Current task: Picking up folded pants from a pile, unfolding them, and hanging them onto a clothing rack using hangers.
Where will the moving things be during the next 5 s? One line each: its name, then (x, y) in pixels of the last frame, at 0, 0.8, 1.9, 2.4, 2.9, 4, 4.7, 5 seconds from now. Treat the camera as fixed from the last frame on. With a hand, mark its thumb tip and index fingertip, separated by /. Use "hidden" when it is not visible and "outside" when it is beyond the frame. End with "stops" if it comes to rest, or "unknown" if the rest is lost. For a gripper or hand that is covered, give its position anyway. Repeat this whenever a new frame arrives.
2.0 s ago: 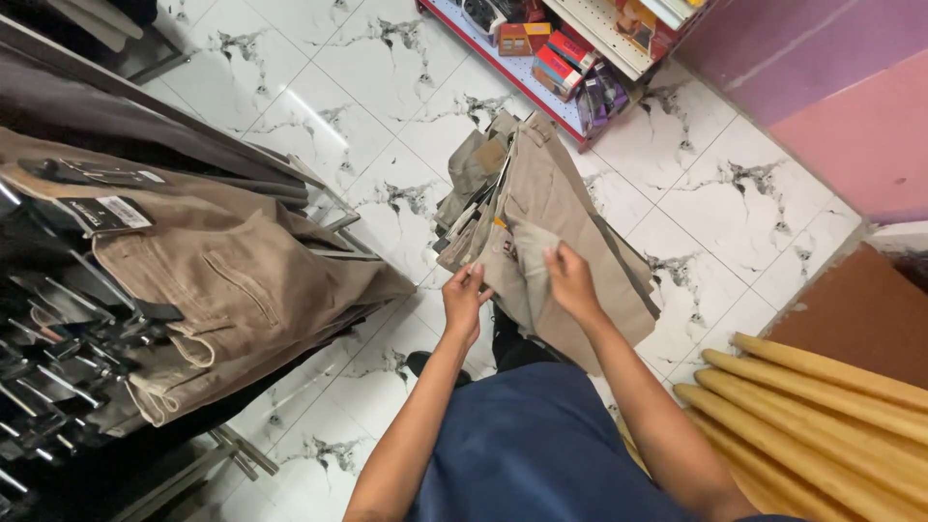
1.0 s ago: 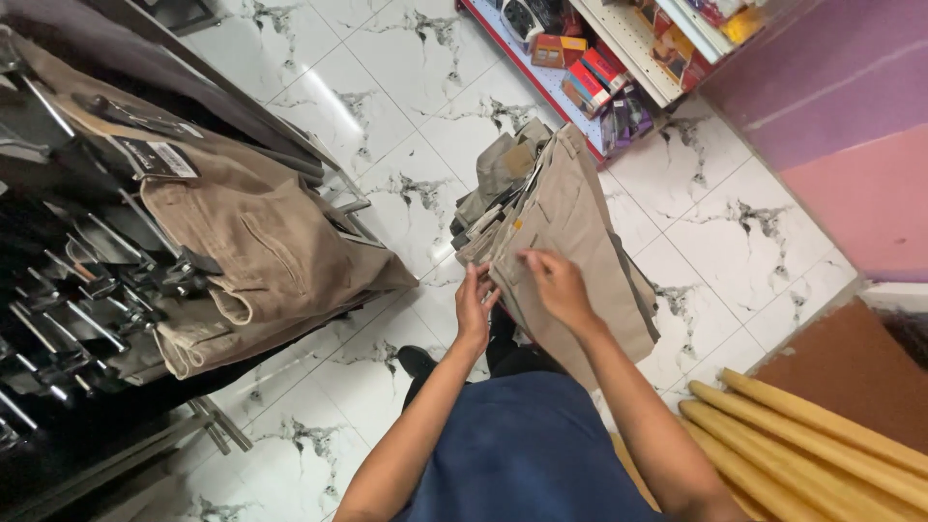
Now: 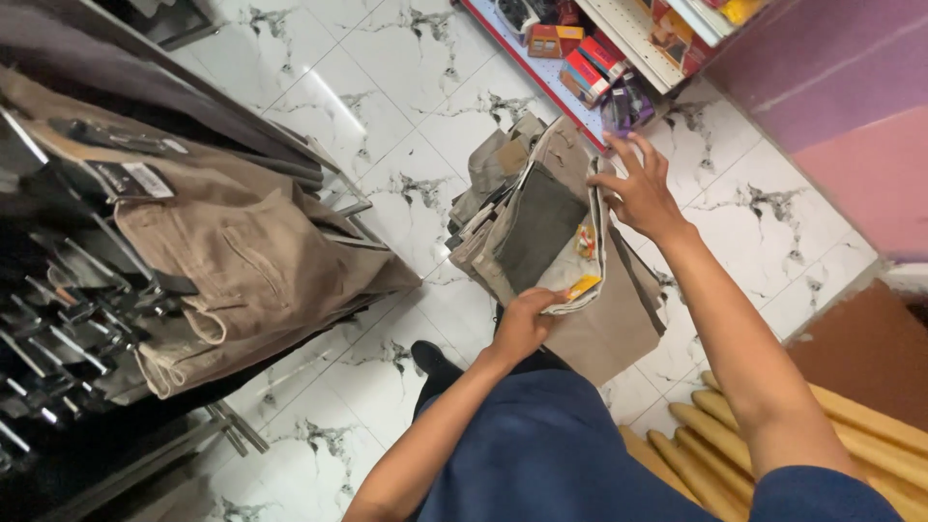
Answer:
light beige pants with yellow tags: (592, 268) (617, 367) outside outside outside outside outside outside
left hand: (559, 312)/(568, 302) (552, 413)/(577, 418) (523, 515)/(532, 444) outside outside outside outside outside
right hand: (608, 200)/(592, 183) (706, 425)/(690, 392) outside outside outside outside outside outside

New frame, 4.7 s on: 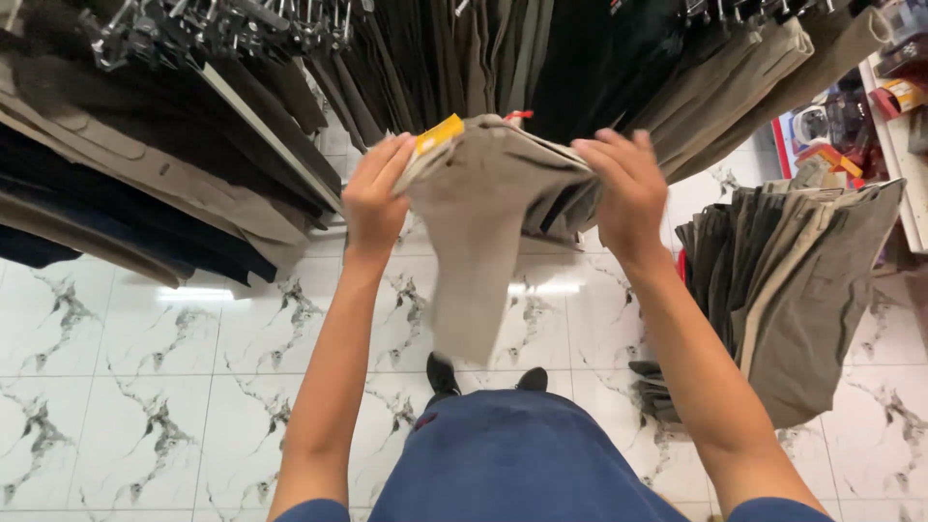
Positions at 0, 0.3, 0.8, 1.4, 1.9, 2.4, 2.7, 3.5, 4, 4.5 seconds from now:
light beige pants with yellow tags: (481, 210) (474, 229) (493, 333) (494, 170) (487, 329) (469, 202) (460, 225) (475, 276) (539, 187) (539, 249)
left hand: (398, 162)/(413, 141) (415, 321)/(444, 300) (417, 331)/(417, 313) (409, 260)/(433, 252) (416, 317)/(421, 300) (390, 154)/(396, 136) (407, 305)/(431, 289) (468, 273)/(465, 250) (504, 248)/(493, 214) (483, 236)/(482, 239)
right hand: (601, 157)/(576, 145) (590, 306)/(557, 296) (595, 291)/(581, 290) (587, 260)/(568, 244) (586, 287)/(547, 290) (596, 142)/(569, 129) (568, 287)/(544, 286) (506, 250)/(513, 237) (525, 226)/(506, 221) (540, 306)/(573, 279)

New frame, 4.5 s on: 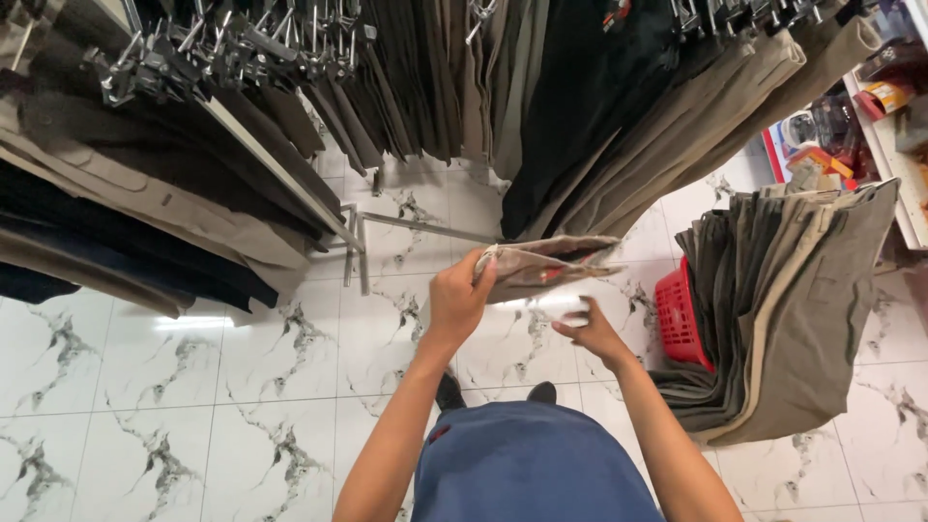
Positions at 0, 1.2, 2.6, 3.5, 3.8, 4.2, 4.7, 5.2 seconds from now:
light beige pants with yellow tags: (548, 268) (482, 221) (481, 214) (472, 248) (485, 221) (506, 317) (504, 302) (499, 284)
left hand: (494, 260)/(493, 262) (413, 181)/(423, 157) (425, 309)/(434, 281) (397, 199)/(402, 185) (429, 321)/(434, 311) (427, 307)/(420, 283) (413, 273)/(405, 273) (473, 268)/(472, 255)
right hand: (550, 325)/(581, 295) (589, 167)/(568, 148) (583, 269)/(555, 252) (577, 185)/(551, 180) (586, 282)/(564, 274) (589, 271)/(580, 248) (607, 278)/(610, 248) (525, 269)/(531, 249)

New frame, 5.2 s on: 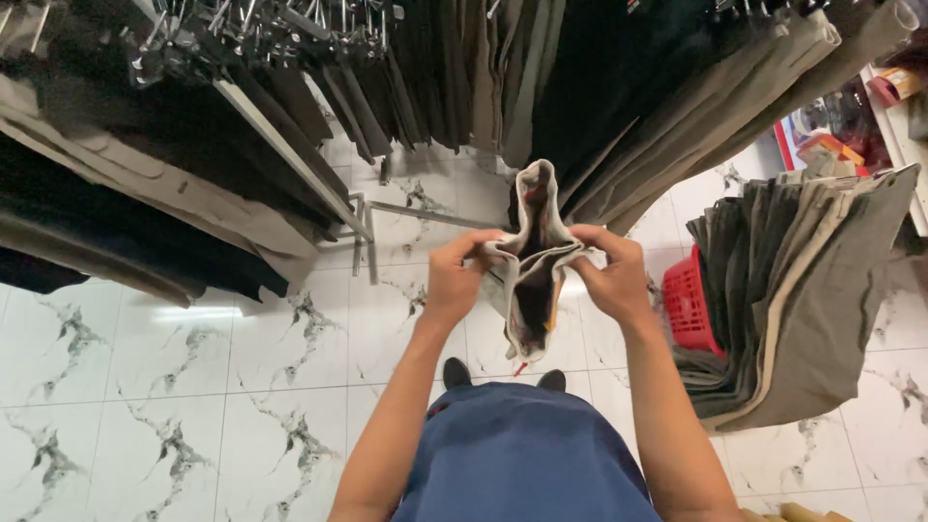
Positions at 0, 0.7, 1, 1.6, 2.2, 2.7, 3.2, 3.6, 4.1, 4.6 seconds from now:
light beige pants with yellow tags: (531, 268) (492, 259) (492, 267) (542, 223) (567, 211) (592, 209) (588, 209) (578, 195) (559, 205) (533, 224)
left hand: (504, 253)/(504, 240) (443, 249)/(440, 237) (428, 246)/(429, 231) (482, 221)/(475, 205) (468, 184)/(466, 175) (562, 200)/(566, 188) (492, 198)/(485, 181) (496, 195)/(498, 177) (470, 169)/(459, 157) (423, 211)/(429, 198)
right hand: (557, 254)/(564, 234) (544, 242)/(553, 231) (573, 254)/(580, 240) (599, 213)/(611, 202) (682, 183)/(693, 177) (611, 193)/(625, 177) (689, 174)/(701, 170) (663, 189)/(665, 170) (662, 165)/(673, 152) (624, 209)/(634, 186)

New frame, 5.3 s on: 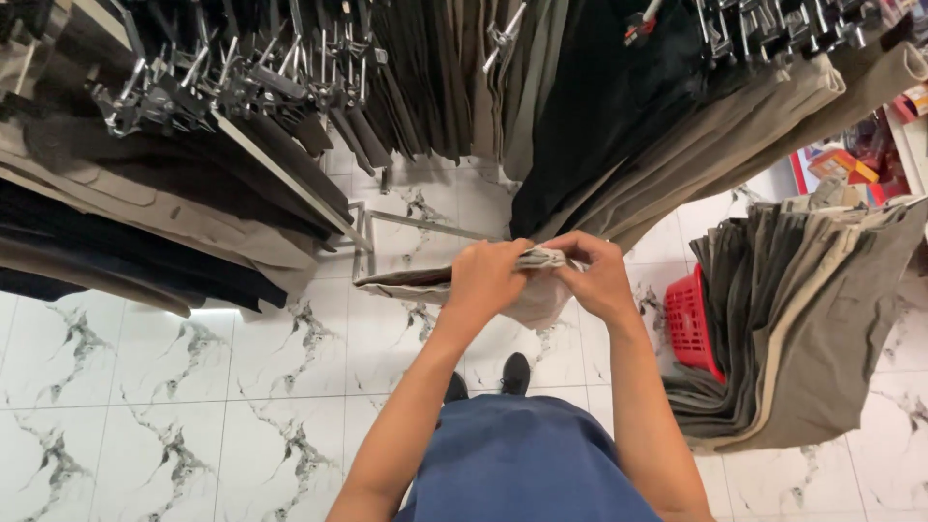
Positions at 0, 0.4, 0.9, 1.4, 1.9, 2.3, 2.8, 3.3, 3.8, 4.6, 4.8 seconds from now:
light beige pants with yellow tags: (515, 290) (525, 288) (493, 274) (495, 271) (521, 272) (478, 269) (463, 280) (480, 283) (475, 268) (457, 273) (486, 266)
left hand: (517, 276)/(526, 252) (519, 267)/(527, 255) (429, 254)/(428, 232) (454, 255)/(463, 236) (510, 239)/(536, 230) (409, 220)/(418, 213) (360, 256)/(349, 242) (379, 233)/(377, 229) (349, 224)/(352, 230) (253, 246)/(246, 237) (396, 244)/(395, 238)
right hand: (543, 268)/(541, 245) (551, 294)/(553, 271) (549, 281)/(548, 276) (539, 267)/(532, 260) (549, 296)/(556, 285) (559, 298)/(559, 292) (593, 273)/(586, 273) (624, 290)/(619, 286) (608, 313)/(612, 309) (694, 302)/(694, 295) (617, 296)/(607, 283)

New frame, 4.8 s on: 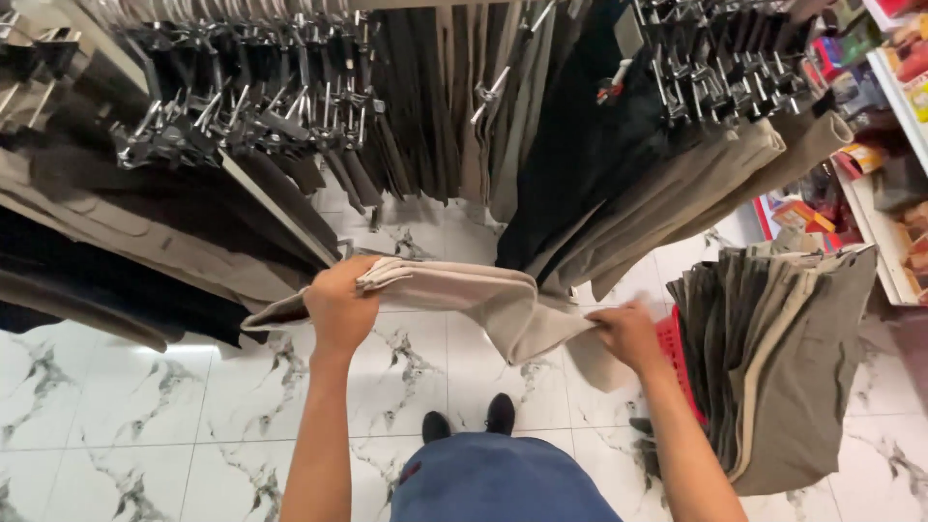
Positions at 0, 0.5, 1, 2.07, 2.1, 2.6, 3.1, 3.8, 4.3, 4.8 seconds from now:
light beige pants with yellow tags: (471, 297) (452, 331) (417, 329) (472, 271) (472, 269) (437, 324) (437, 284) (442, 290) (477, 320) (427, 302)
left hand: (387, 272)/(386, 266) (232, 306)/(218, 297) (169, 325)/(162, 320) (289, 273)/(267, 262) (297, 268)/(275, 259) (158, 311)/(146, 314) (150, 290)/(142, 288) (138, 300)/(130, 295) (221, 304)/(210, 300) (512, 320)/(538, 306)
right hand: (597, 330)/(587, 318) (694, 329)/(690, 327) (709, 332)/(712, 312) (684, 287)/(668, 274) (677, 286)/(663, 275) (782, 321)/(773, 314) (797, 312)/(782, 295) (808, 306)/(793, 294) (809, 319)/(802, 295) (525, 338)/(518, 308)

